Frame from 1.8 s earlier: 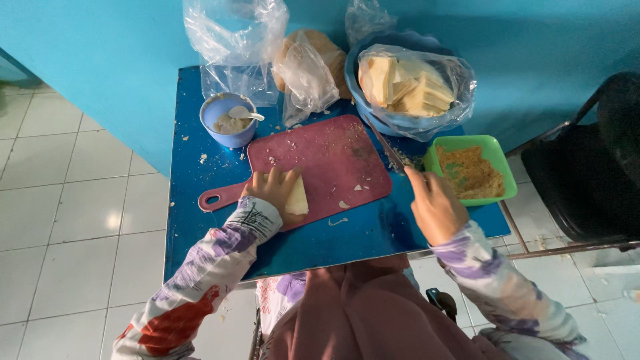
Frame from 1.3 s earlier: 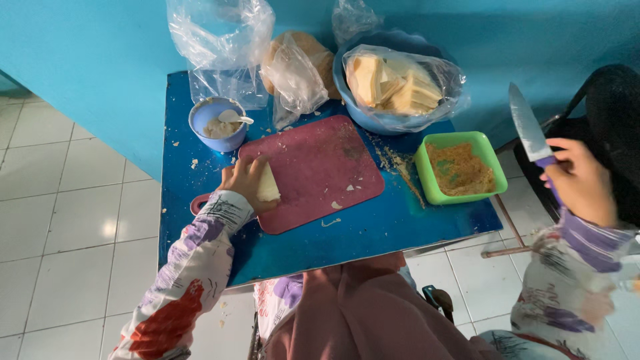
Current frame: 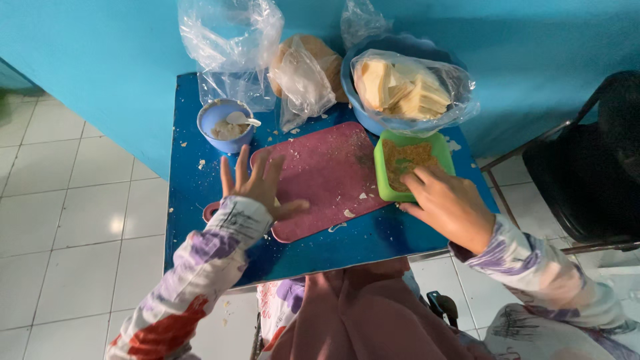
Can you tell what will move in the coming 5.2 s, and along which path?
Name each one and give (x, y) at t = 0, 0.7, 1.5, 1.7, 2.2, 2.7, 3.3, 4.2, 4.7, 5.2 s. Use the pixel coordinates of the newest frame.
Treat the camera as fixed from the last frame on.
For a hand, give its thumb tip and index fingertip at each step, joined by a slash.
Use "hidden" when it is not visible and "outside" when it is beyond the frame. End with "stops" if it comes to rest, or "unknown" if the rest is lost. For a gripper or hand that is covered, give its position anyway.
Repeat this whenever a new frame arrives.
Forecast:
green square container of breadcrumbs: (414, 165) (428, 167) (436, 171) (425, 165) (457, 179) (427, 171) (415, 166) (424, 177) stops
clear bag of breadcrumbs: (307, 76) (307, 76) (307, 76) (307, 76) (307, 76) (307, 76) (307, 76) (308, 120) (309, 162) (333, 163)
wedge-shaped stack of pastry wrappers: (267, 204) (253, 214) stops
pink cutting board: (320, 180) (320, 190) stops
left hand: (304, 210)/(279, 156) (338, 264)/(342, 213) (333, 251)/(342, 210) (334, 249)/(345, 210) (338, 245)/(345, 211) (329, 253)/(345, 214) (295, 103)/(304, 86) unknown
right hand: (406, 203)/(409, 180) (444, 213)/(432, 201) (444, 217)/(431, 207) (437, 207)/(423, 197) (473, 227)/(447, 210) (444, 214)/(423, 204) (440, 174)/(438, 165) (354, 114)/(380, 51) (364, 101)/(373, 100) (437, 65)/(448, 42)

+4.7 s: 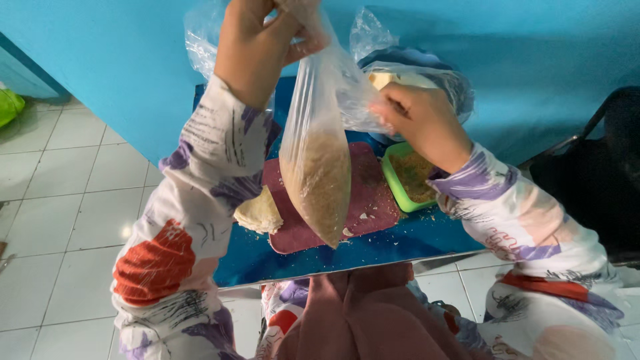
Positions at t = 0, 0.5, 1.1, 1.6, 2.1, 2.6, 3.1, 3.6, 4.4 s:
clear bag of breadcrumbs: (316, 165) (339, 165) (340, 195) (349, 159) (332, 169) (325, 165) (341, 144) (356, 120) (329, 104)
left hand: (302, 2)/(307, 0) (322, 77)/(320, 77) (334, 98)/(330, 93) (310, 241)/(265, 186) (331, 216)/(332, 199) (314, 205)/(281, 166) (322, 171)/(289, 144) (346, 129)/(310, 100) (315, 78)/(276, 56)
right hand: (370, 112)/(379, 111) (440, 78)/(451, 57) (334, 121)/(346, 117) (398, 18)/(387, 33) (461, 22)/(432, 48) (491, 80)/(468, 96) (489, 93)/(473, 96) (488, 106)/(471, 111) (455, 102)/(437, 110)

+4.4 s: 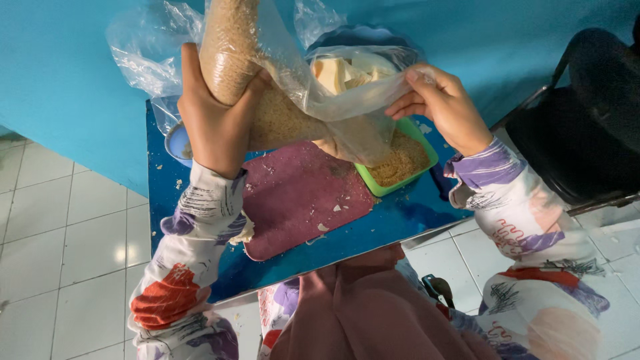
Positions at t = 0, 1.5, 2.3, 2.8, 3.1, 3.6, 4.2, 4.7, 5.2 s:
clear bag of breadcrumbs: (280, 100) (286, 95) (322, 94) (291, 93) (288, 91) (294, 92) (279, 92) (279, 91) (298, 100)
left hand: (263, 74)/(217, 57) (263, 63)/(217, 57) (311, 68)/(266, 55) (266, 62)/(226, 49) (264, 55)/(220, 39) (270, 62)/(233, 47) (248, 61)/(212, 49) (244, 64)/(210, 49) (257, 73)/(232, 61)
right hand: (415, 74)/(399, 85) (442, 62)/(428, 77) (468, 51)/(456, 67) (465, 50)/(449, 67) (458, 50)/(442, 66) (462, 56)/(443, 72) (440, 56)/(422, 69) (432, 55)/(416, 65) (423, 39)/(409, 53)

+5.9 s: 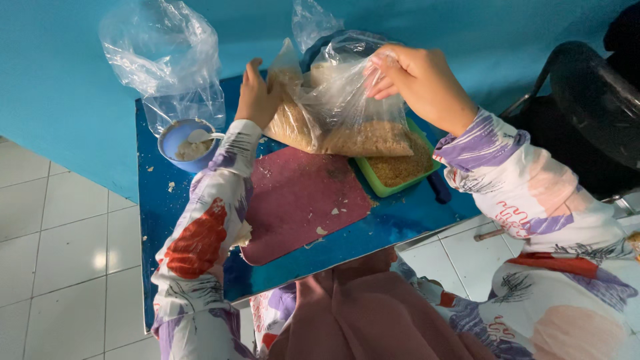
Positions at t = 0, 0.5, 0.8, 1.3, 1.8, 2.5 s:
clear bag of breadcrumbs: (330, 115) (343, 119) (345, 121) (347, 121) (344, 119) (330, 105)
left hand: (285, 74)/(260, 48) (368, 86)/(360, 77) (366, 87)/(358, 76) (365, 88)/(359, 73) (355, 82)/(356, 77) (316, 57)/(317, 59)
right hand: (381, 57)/(370, 71) (374, 74)/(370, 73) (403, 125)/(406, 104) (405, 167)/(415, 157) (412, 147)/(415, 143) (371, 112)/(371, 107)

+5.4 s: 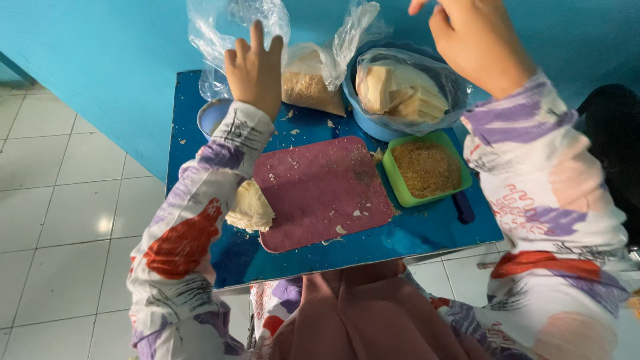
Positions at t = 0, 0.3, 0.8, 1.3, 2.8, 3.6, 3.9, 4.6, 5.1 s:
clear bag of pastry wrappers: (408, 92) (408, 92) (392, 87) (394, 84) (283, 75) (268, 133) (268, 128) (284, 127) (279, 137)
small blue bowl with white spoon: (213, 119) (213, 119) (213, 119) (213, 119) (220, 127) (169, 153) (192, 144) (231, 153) (208, 161)
left hand: (270, 59)/(271, 45) (319, 137)/(324, 118) (328, 185)/(343, 159) (342, 188)/(358, 159) (247, 143)/(203, 96) (205, 181)/(152, 125) (224, 175)/(176, 112) (252, 184)/(219, 115) (228, 189)/(195, 130)
right hand: (440, 17)/(429, 15) (400, 148)/(405, 100) (399, 102)/(417, 50) (423, 64)/(422, 64) outside/(300, 4) (285, 90)/(285, 67) (291, 85)/(291, 62) (347, 138)/(329, 82) (328, 181)/(309, 132)

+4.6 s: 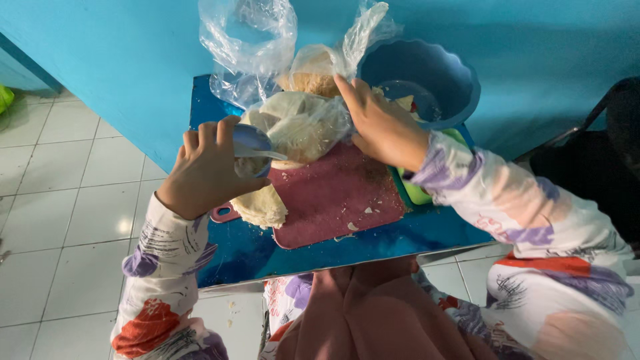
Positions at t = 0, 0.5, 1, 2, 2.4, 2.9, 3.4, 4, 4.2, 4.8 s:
clear bag of breadcrumbs: (317, 75) (317, 75) (317, 75) (317, 75) (317, 75) (345, 80) (349, 82) (370, 85) (368, 84) (386, 73)
clear bag of pastry wrappers: (296, 127) (291, 137) (285, 125) (285, 116) (294, 108) stops
large blue scalloped basin: (419, 86) (419, 86) (419, 86) (419, 86) (419, 86) (416, 86) (457, 41) (450, 75) (452, 65) (487, 39)
small blue bowl with white spoon: (245, 152) (223, 162) (223, 155) (231, 159) (214, 165) stops
left hand: (265, 183)/(233, 117) (241, 189)/(210, 132) (242, 181)/(210, 129) (249, 187)/(221, 131) (288, 145)/(275, 116) (342, 99)/(323, 58) (348, 91)/(338, 72) (386, 72)/(387, 66) (381, 91)/(380, 88) (398, 116)/(399, 113)
right hand: (358, 138)/(339, 82) (339, 180)/(320, 131) (306, 147)/(277, 115) (321, 129)/(294, 99) (427, 64)/(445, 39) (458, 82)/(465, 74) (507, 66)/(520, 55) (497, 94)/(501, 86) (500, 85)/(504, 80) (535, 74)/(535, 72)

